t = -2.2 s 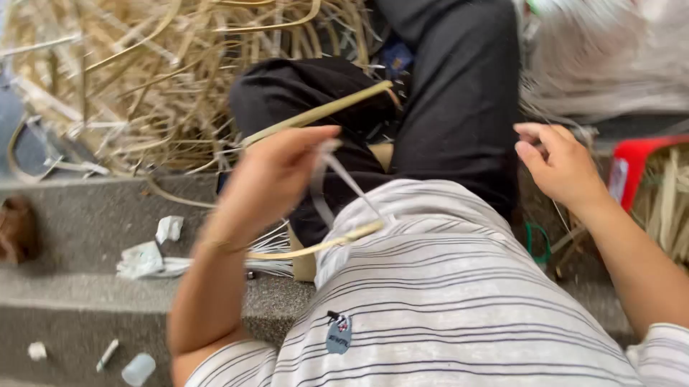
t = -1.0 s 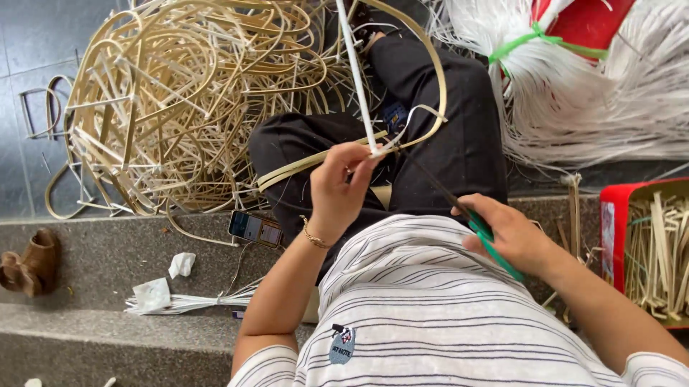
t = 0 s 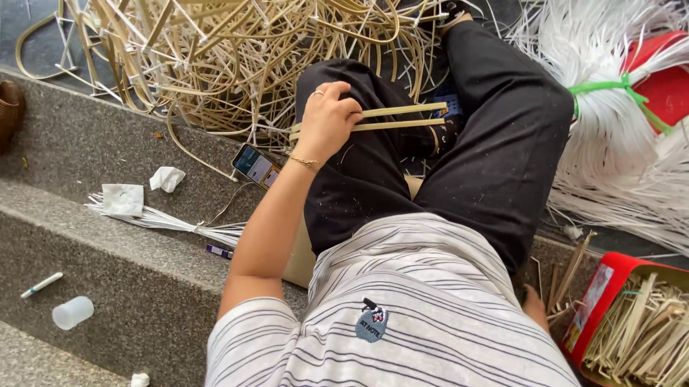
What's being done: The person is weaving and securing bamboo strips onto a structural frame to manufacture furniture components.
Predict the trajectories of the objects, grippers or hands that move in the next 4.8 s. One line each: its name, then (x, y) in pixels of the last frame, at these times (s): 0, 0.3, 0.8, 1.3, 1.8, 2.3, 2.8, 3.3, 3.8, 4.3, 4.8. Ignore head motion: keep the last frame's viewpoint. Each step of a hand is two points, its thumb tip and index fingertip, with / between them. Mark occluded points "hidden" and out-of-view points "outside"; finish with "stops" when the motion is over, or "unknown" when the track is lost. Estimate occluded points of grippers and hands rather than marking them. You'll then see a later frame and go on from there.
green-handled scissors: (518, 288) (522, 303) stops
long flexible bamboo strip: (366, 113) (269, 108) (313, 142) (289, 128) (313, 141) (290, 131) (310, 151) (292, 194) (295, 196) (290, 164) (294, 168)
short bamboo stick with bent ends: hidden hidden hidden hidden hidden (531, 336) (545, 333) (531, 200) (439, 185) (413, 199) (415, 198)
left hand: (358, 114)/(357, 107) (250, 76)/(243, 35) (291, 111)/(300, 87) (283, 67)/(280, 69) (307, 63)/(312, 47) (284, 58)/(286, 86) (307, 70)/(315, 58) (280, 80)/(285, 59) (306, 98)/(312, 95) (412, 147)/(424, 136) (414, 171)/(427, 155)
right hand: (503, 299)/(529, 285) (539, 299)/(557, 291) (549, 269)/(557, 266) (546, 288)/(553, 293) (561, 280)/(566, 284) (564, 316)/(560, 321) (558, 335)/(561, 339) (531, 200)/(515, 197) (427, 195)/(424, 199) (405, 204)/(407, 211) (407, 202)/(407, 209)

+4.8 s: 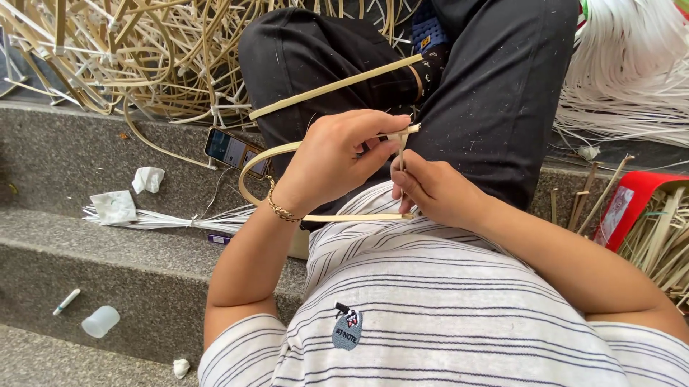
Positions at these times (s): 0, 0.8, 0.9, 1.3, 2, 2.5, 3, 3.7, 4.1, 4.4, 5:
long flexible bamboo strip: (242, 181) (275, 158) (288, 150) (301, 144) (282, 154) (258, 181) (258, 185) (240, 192) (241, 196) (243, 193) (248, 193)
short bamboo stick with bent ends: (403, 172) (403, 180) (410, 180) (419, 177) (423, 175) (410, 186) (403, 185) (393, 185) stops
white plastic binding strip: hidden hidden hidden hidden hidden (491, 72) (445, 97) (444, 96) (420, 95) (404, 38) (409, 96)
left hand: (395, 146)/(407, 122) (410, 136)/(418, 124) (414, 130)/(422, 118) (409, 132)/(415, 121) (411, 125)/(416, 114) (401, 136)/(407, 128) (391, 127)/(395, 116) (394, 138)/(403, 122) (396, 142)/(405, 127) (397, 147)/(404, 126) (392, 145)/(411, 132)
right hand: (395, 175)/(397, 181) (397, 184)/(391, 184) (403, 177)/(398, 166) (579, 65)/(584, 65) outside outside unknown

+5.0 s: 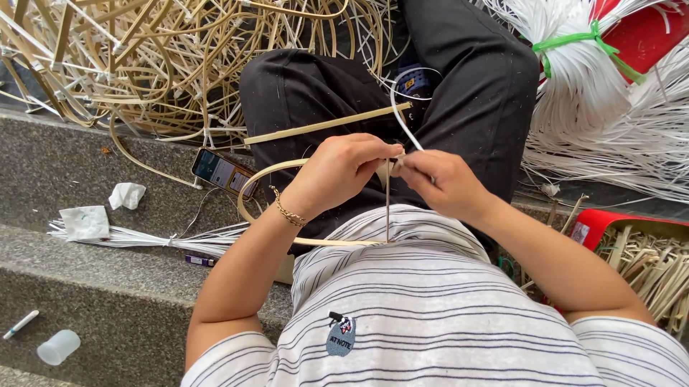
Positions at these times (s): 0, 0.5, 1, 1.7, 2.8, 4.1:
long flexible bamboo strip: (241, 199) (241, 201) (245, 205) (241, 197) (237, 220) (264, 248)
white plastic binding strip: (401, 120) (418, 124) (389, 93) (417, 135) (409, 138) (392, 185)
left hand: (384, 163)/(402, 152) (408, 165)/(399, 161) (408, 170)/(391, 170) (379, 152)/(386, 144) (384, 178)/(392, 166) (366, 160)/(368, 153)
right hand: (402, 173)/(398, 173) (417, 153)/(430, 143) (390, 133)/(407, 136) (395, 181)/(395, 177) (395, 167)/(404, 171) (371, 162)/(369, 158)

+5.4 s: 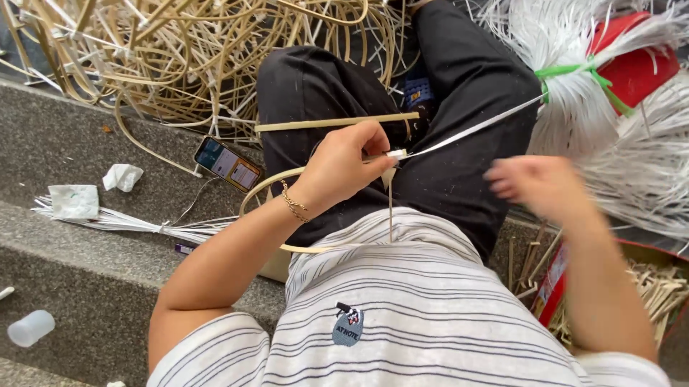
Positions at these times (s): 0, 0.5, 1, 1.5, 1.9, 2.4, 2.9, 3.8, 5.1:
long flexible bamboo strip: (243, 206) (252, 206) (258, 191) (260, 201) (258, 240) (274, 245) (253, 220) (290, 186) (286, 180)
short bamboo stick with bent ends: (391, 202) (404, 211) (398, 204) (400, 212) (378, 203) (382, 167) (430, 117) (447, 175) (453, 159)
white plastic binding strip: (463, 134) (424, 110) (449, 156) (515, 188) (516, 145) (456, 136) (444, 125) (391, 130) (400, 171)
left hand: (395, 163)/(383, 157) (405, 185)/(400, 177) (394, 171)/(397, 162) (393, 177)/(398, 171) (376, 161)/(372, 154) (371, 148)/(379, 151) (338, 103)/(333, 106) (386, 141)/(377, 129) (389, 132)/(378, 126)
right hand: (516, 164)/(504, 172) (402, 135)/(408, 152) (404, 228)/(411, 222) (400, 143)/(394, 162) (633, 135)/(617, 132) (409, 169)/(389, 169) (417, 190)/(410, 181) (397, 127)/(400, 139) (412, 182)/(400, 194)

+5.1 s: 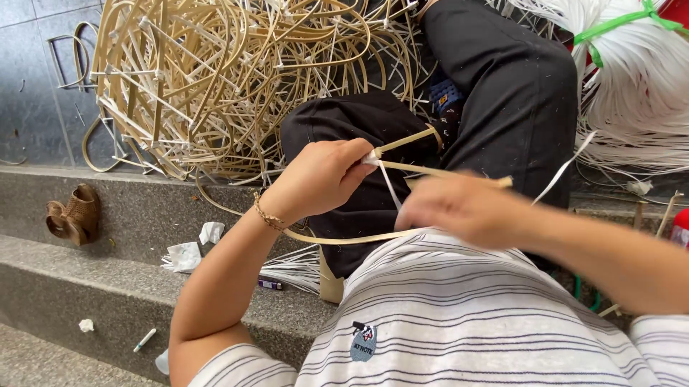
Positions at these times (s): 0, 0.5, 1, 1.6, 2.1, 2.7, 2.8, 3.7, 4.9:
long flexible bamboo strip: (291, 233) (291, 234) (294, 235) (289, 233) (303, 241) (298, 235) (303, 238) (313, 239) (303, 240)
short bamboo stick with bent ends: (444, 174) (447, 181) (440, 201) (406, 181) (430, 217) (454, 211) (451, 212) (454, 208) (462, 213)
white plastic binding strip: (394, 198) (399, 210) (398, 172) (392, 203) (456, 205) (398, 176) (404, 166) (408, 156) (402, 193)
left hand: (372, 166)/(362, 163) (382, 178)/(364, 172) (381, 185)/(381, 181) (372, 164)/(362, 166) (372, 197)/(356, 193) (381, 192)/(375, 191) (381, 193)/(372, 193) (392, 200)/(385, 194) (396, 197)/(391, 192)
right hand: (407, 206)/(403, 218) (421, 226)/(405, 233) (413, 161)/(407, 164) (412, 215)/(407, 218) (395, 182)/(375, 168) (406, 181)/(398, 194) (415, 161)/(411, 174) (412, 157)/(412, 168) (411, 197)/(407, 201)

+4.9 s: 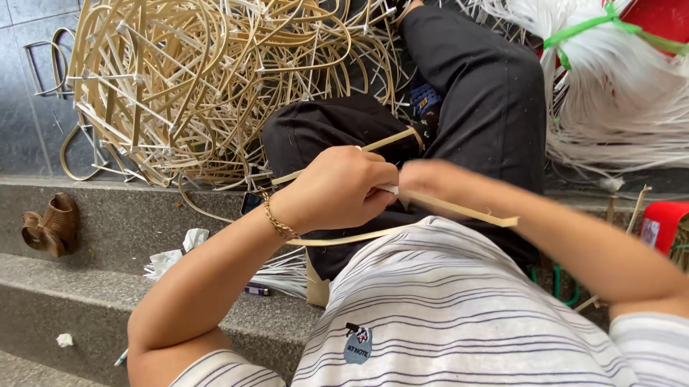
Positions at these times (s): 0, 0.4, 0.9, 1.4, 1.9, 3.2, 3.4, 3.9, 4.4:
long flexible bamboo strip: (293, 241) (287, 239) (271, 210) (270, 207) (276, 199) (267, 210) stops
short bamboo stick with bent ends: (452, 209) (441, 186) (445, 224) (440, 202) (448, 203) (452, 214) (443, 193) (428, 180) (450, 235)
white plastic binding strip: (392, 190) (391, 204) (404, 190) (414, 168) (400, 196) (408, 201) (418, 177) (412, 190) (417, 206)
left hand: (386, 194)/(381, 190) (373, 180)/(367, 181) (393, 217)/(379, 213) (397, 195)/(382, 196) (393, 184)/(389, 185) (403, 196)/(394, 200) (394, 187)/(381, 191) (389, 174)/(377, 181) (410, 224)/(399, 211)
right hand: (401, 194)/(398, 199) (403, 226)/(395, 231) (414, 193)/(412, 205) (424, 170)/(418, 174) (403, 208)/(400, 216) (415, 211)/(407, 219) (433, 183)/(430, 191) (438, 202)/(427, 201) (426, 186)/(407, 196)

